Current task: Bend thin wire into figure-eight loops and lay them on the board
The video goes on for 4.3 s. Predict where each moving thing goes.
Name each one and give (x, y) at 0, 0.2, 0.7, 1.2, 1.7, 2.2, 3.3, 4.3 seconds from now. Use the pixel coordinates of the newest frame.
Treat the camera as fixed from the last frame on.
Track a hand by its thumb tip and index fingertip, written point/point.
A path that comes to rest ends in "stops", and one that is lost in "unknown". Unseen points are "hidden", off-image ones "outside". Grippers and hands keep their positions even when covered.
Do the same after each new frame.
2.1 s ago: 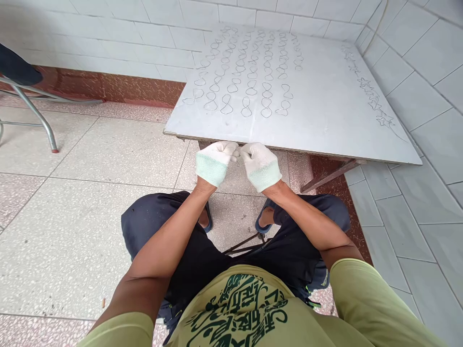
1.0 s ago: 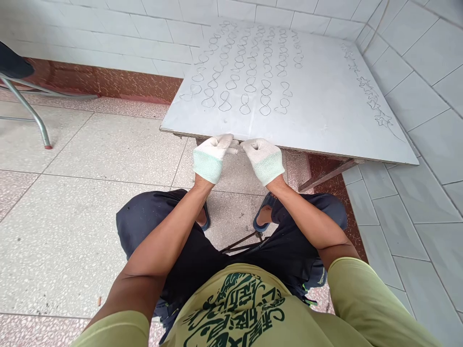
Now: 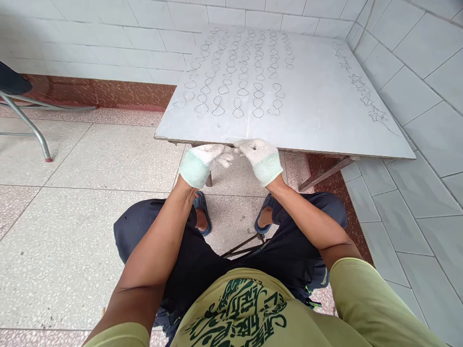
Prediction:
thin metal wire: (231, 147) (231, 146) (229, 146) (230, 147) (232, 148) (234, 148) (231, 154) (229, 158)
right hand: (239, 144)/(236, 153) (238, 145)/(237, 152) (238, 146)/(240, 153) (238, 148)/(240, 154) (238, 148)/(238, 156) (238, 151)/(244, 158) (231, 154)/(236, 165) (230, 163)/(233, 173)

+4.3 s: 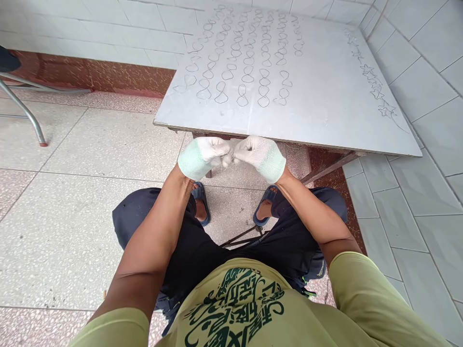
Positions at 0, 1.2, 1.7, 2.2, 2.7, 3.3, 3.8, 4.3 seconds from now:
left hand: (235, 150)/(226, 163) (238, 149)/(236, 153) unknown
right hand: (232, 154)/(236, 163) (237, 153)/(239, 159) (234, 158)/(242, 163) (239, 153)/(245, 161) (238, 152)/(244, 160) (235, 142)/(237, 150) (234, 139)/(232, 143) (237, 144)/(233, 145)

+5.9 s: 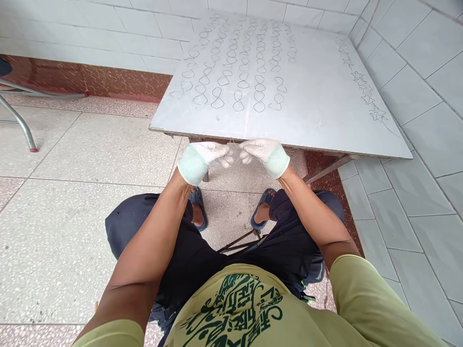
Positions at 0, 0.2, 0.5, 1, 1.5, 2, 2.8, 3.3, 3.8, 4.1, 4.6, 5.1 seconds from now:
left hand: (236, 148)/(228, 154) (233, 145)/(226, 155) (228, 142)/(220, 156) (227, 141)/(222, 154) (231, 143)/(225, 156) (233, 145)/(230, 157) (238, 145)/(228, 151) (240, 158)/(236, 154) (237, 151)/(227, 149) (233, 147)/(225, 146) (234, 149)/(230, 146) (238, 157)/(236, 147)
right hand: (238, 145)/(237, 149) (240, 146)/(240, 152) (246, 151)/(240, 150) (258, 137)/(251, 128) (233, 149)/(230, 161) (232, 148)/(231, 160) (236, 150)/(242, 164) (238, 153)/(236, 156) (240, 149)/(243, 156) (239, 152)/(234, 148) (240, 141)/(243, 152) (241, 143)/(243, 152)

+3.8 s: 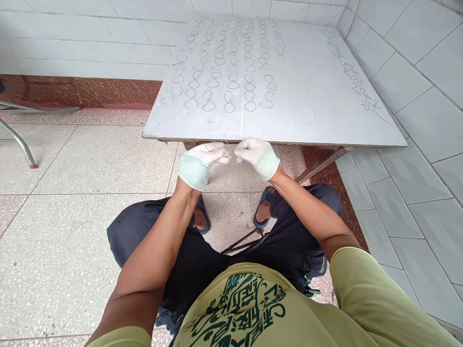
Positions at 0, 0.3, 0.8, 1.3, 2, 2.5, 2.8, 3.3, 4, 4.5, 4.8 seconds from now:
thin metal wire: (229, 145) (225, 142) (230, 144) (233, 145) (233, 145) (231, 143) (230, 143) (230, 143) (237, 135) (229, 140) (251, 139)
left hand: (230, 152)/(221, 151) (227, 149)/(219, 148) (227, 151)/(224, 148) (232, 158)/(230, 148) (232, 158)/(230, 150) (231, 157)/(231, 150) (230, 153)/(227, 146) (235, 153)/(233, 149) (212, 131)/(220, 140) (206, 125)/(221, 140) (217, 135)/(222, 146)
right hand: (234, 151)/(237, 157) (233, 153)/(229, 149) (233, 142)/(236, 153) (234, 144)/(237, 153) (231, 143)/(237, 154) (234, 140)/(237, 150) (235, 140)/(236, 151) (233, 140)/(237, 152) (249, 127)/(249, 140) (244, 136)/(243, 146) (265, 136)/(262, 145)

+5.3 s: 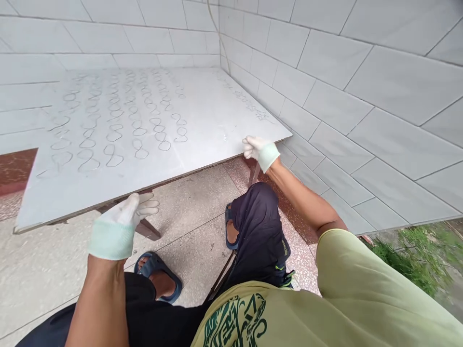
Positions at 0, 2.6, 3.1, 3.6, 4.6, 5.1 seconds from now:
thin metal wire: (235, 141) (214, 138) (213, 153) (205, 155) (147, 166) (142, 157)
left hand: (146, 190)/(150, 198) (216, 244)/(218, 234) unknown
right hand: (243, 135)/(243, 141) (218, 157)/(214, 145) (223, 164)/(217, 164) (209, 143)/(206, 149) (159, 167)/(166, 177) (155, 154)/(164, 165)

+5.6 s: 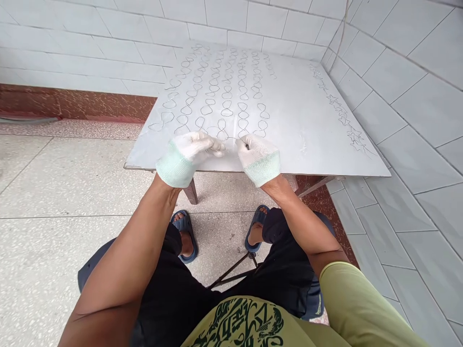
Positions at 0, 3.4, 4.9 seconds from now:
thin metal wire: (229, 140) (226, 157) (228, 154)
left hand: (217, 140)/(213, 149) (213, 168)/(216, 153) (223, 153)/(224, 158)
right hand: (237, 138)/(245, 155) (229, 161)/(232, 171) (228, 157)/(229, 165)

